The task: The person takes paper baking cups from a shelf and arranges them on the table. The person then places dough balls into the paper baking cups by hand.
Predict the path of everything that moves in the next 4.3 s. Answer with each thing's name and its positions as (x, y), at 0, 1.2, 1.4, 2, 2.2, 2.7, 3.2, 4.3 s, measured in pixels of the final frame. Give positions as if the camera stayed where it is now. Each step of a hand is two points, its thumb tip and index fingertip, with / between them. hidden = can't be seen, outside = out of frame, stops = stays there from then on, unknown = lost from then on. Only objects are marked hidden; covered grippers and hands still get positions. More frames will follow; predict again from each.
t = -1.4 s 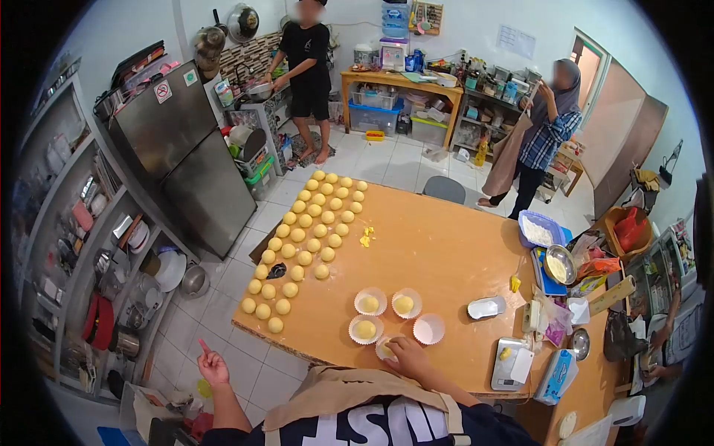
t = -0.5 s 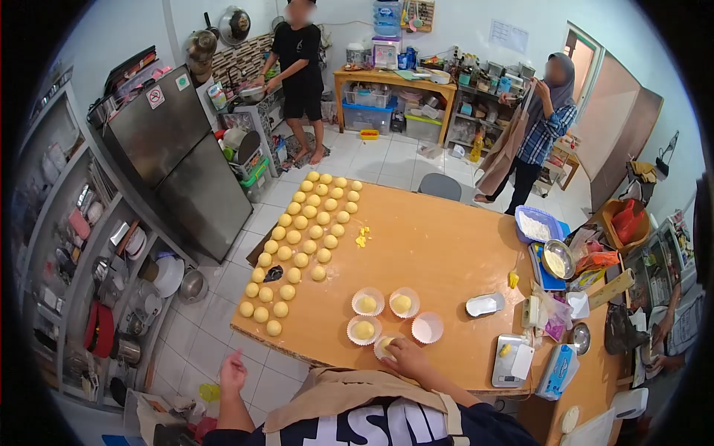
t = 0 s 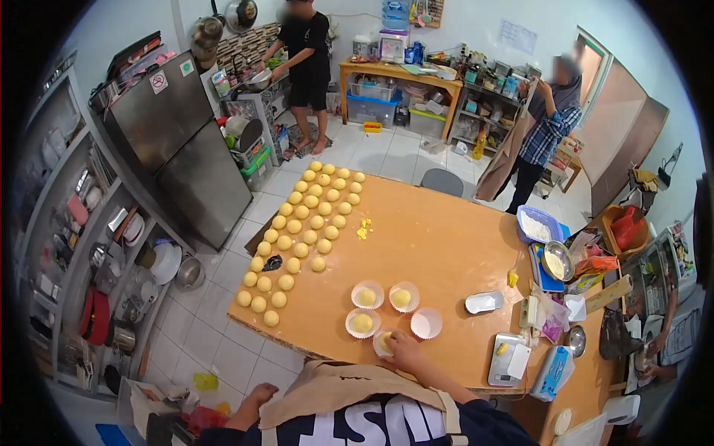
paper baking cup with dough ball: (385, 343) (386, 344) (386, 344) (394, 339) (394, 338) (394, 338) (396, 325) (386, 322)
white paper baking cup: hidden hidden hidden hidden hidden hidden (458, 313) (314, 315)
stack of paper baking cups: (426, 323) (426, 323) (426, 323) (423, 323) (424, 323) (429, 329) (438, 312) (438, 312)
left hand: (277, 390)/(276, 389) (370, 357)/(375, 343) (370, 361)/(382, 343) (373, 362)/(391, 341) (377, 361)/(394, 341) (371, 363)/(381, 356) (371, 353)/(384, 339) (206, 379)/(202, 371)
right hand: (383, 353)/(388, 339) (384, 333)/(382, 338) (385, 335)/(385, 339) (425, 319)/(428, 312) (426, 327)/(437, 308) (439, 318)/(439, 310) (468, 315)/(470, 315) (318, 264)/(318, 256)

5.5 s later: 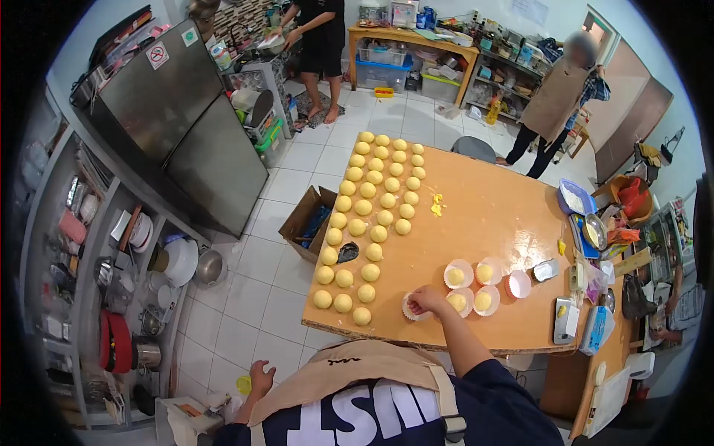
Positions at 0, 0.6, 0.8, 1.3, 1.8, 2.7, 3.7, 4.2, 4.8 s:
left hand: (274, 369)/(267, 362) (276, 367)/(268, 359) (277, 365)/(270, 357) (273, 370)/(266, 362) (278, 366)/(271, 358) (278, 370)/(272, 364) (344, 335)/(342, 320) (390, 334)/(403, 305) (392, 338)/(403, 312)
right hand: (408, 296)/(409, 303) (407, 297)/(407, 303) (405, 297)/(406, 303) (413, 295)/(419, 301) (406, 318)/(410, 304) (411, 315)/(418, 299) (407, 330)/(412, 309) (410, 330)/(411, 310) (414, 331)/(412, 313)

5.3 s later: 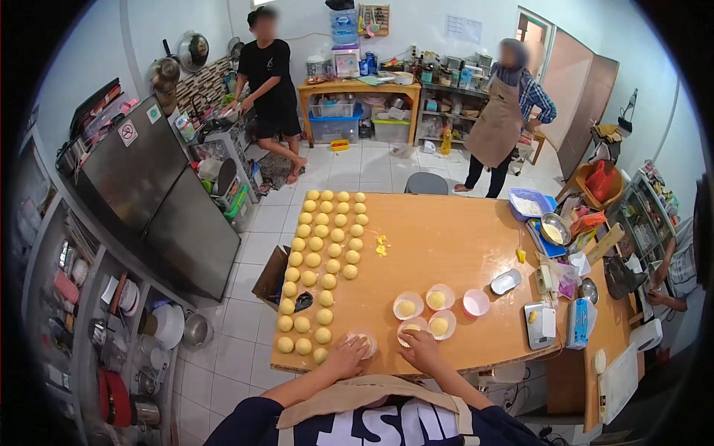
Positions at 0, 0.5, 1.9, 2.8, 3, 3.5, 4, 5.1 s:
paper baking cup with dough ball: (408, 306) (408, 306) (408, 306) (408, 306) (408, 306) (411, 301) (421, 272) (415, 277)
paper baking cup with dough ball: (412, 331) (413, 331) hidden (415, 328) (415, 328) (415, 328) (415, 328) (413, 303)
white paper baking cup: (360, 345) (363, 338) (410, 330) (436, 255) stops
yellow dough ball: (363, 340) (364, 338) (409, 328) (435, 256) stops
left hand: (359, 369)/(367, 344) (364, 363)/(361, 336) (400, 319)/(398, 316) (404, 329)/(399, 315) (403, 331)/(396, 316) (396, 298)/(398, 303) (416, 281)/(402, 278) (402, 292)/(398, 291)
right hand: (401, 352)/(402, 335) (427, 348)/(427, 336) (428, 318)/(422, 317) (474, 306)/(481, 288) (470, 311)/(479, 292) (465, 298)/(465, 288) (467, 294)/(467, 281) (455, 298)/(454, 294)

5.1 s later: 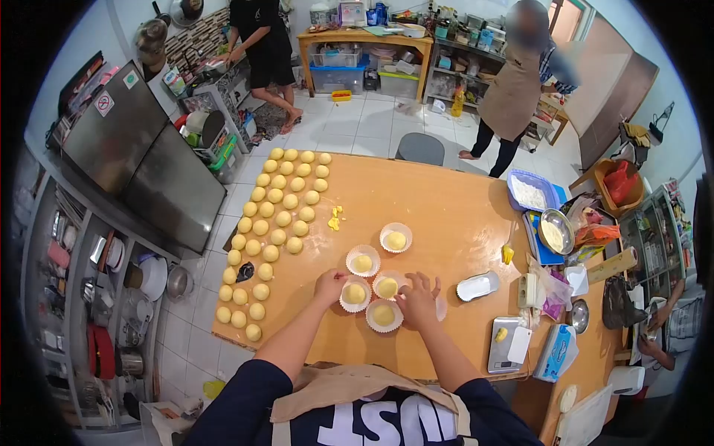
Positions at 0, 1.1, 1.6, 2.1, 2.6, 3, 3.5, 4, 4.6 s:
white paper baking cup: hidden hidden (430, 310) (378, 312) (306, 324) stops
yellow dough ball: (293, 244) (293, 244) (293, 244) (293, 244) (293, 244) (288, 237) (294, 242) (290, 258) (309, 315)
left hand: (346, 277)/(343, 275) (275, 350)/(257, 329) (262, 347)/(254, 328) (258, 344)/(251, 324) (226, 352)/(218, 335) (199, 381)/(190, 371) (195, 387)/(186, 379) (197, 378)/(188, 370) (202, 362)/(196, 353)
right hand: (400, 299)/(402, 294) (430, 315)/(437, 296) (437, 301)/(440, 293) (386, 296)/(389, 295) (289, 291)/(290, 269) (281, 252)/(279, 234) (287, 250)/(288, 243) (281, 267)/(283, 255) (303, 323)/(304, 310)

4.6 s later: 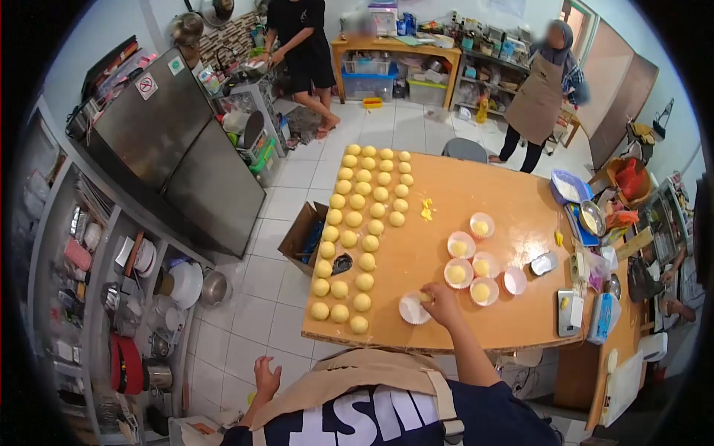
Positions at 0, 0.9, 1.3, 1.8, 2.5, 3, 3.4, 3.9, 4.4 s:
yellow dough ball: (423, 298) hidden hidden hidden (413, 307) (413, 308) (411, 313) (412, 314) (417, 316)
left hand: (279, 369)/(271, 359) (279, 379)/(270, 369) (276, 377)/(266, 368) (279, 381)/(270, 372) (281, 372)/(273, 363) (278, 379)/(269, 369) (280, 379)/(270, 370) (276, 368)/(269, 360) (399, 337)/(396, 314)
right hand: (423, 304)/(424, 291) (410, 320)/(408, 303) (408, 299)/(407, 304) (405, 304)/(407, 307) (416, 314)/(416, 310) (416, 312)/(417, 311) (417, 315)/(419, 314) (413, 317)/(422, 314) (438, 307)/(445, 304)

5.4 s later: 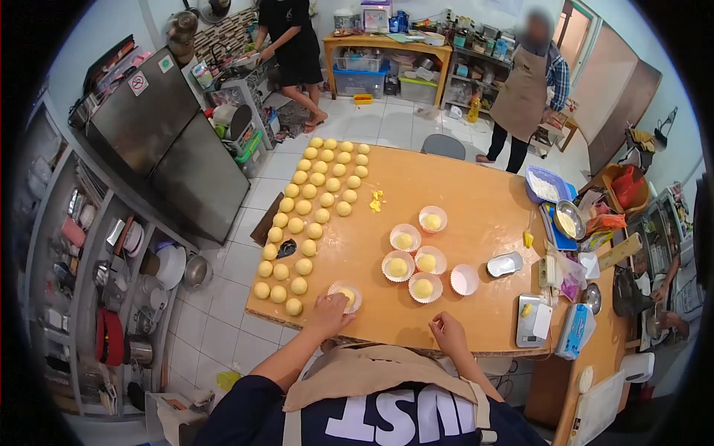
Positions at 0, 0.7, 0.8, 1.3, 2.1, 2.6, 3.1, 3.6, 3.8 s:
white paper baking cup: (345, 298) (347, 292) (347, 294) (354, 291) (356, 283) (357, 283) (357, 280) (390, 297) (391, 298)
yellow dough ball: (347, 297) (349, 292) (349, 294) (352, 288) (356, 283) (358, 284) (356, 281) (390, 297) (391, 298)
left hand: (353, 320)/(346, 302) (356, 316)/(346, 292) (356, 317)/(347, 293) (361, 312)/(355, 284) (360, 311)/(354, 290) (362, 306)/(357, 283) (340, 284)/(339, 278) (371, 291)/(369, 285) (361, 292)/(356, 283)

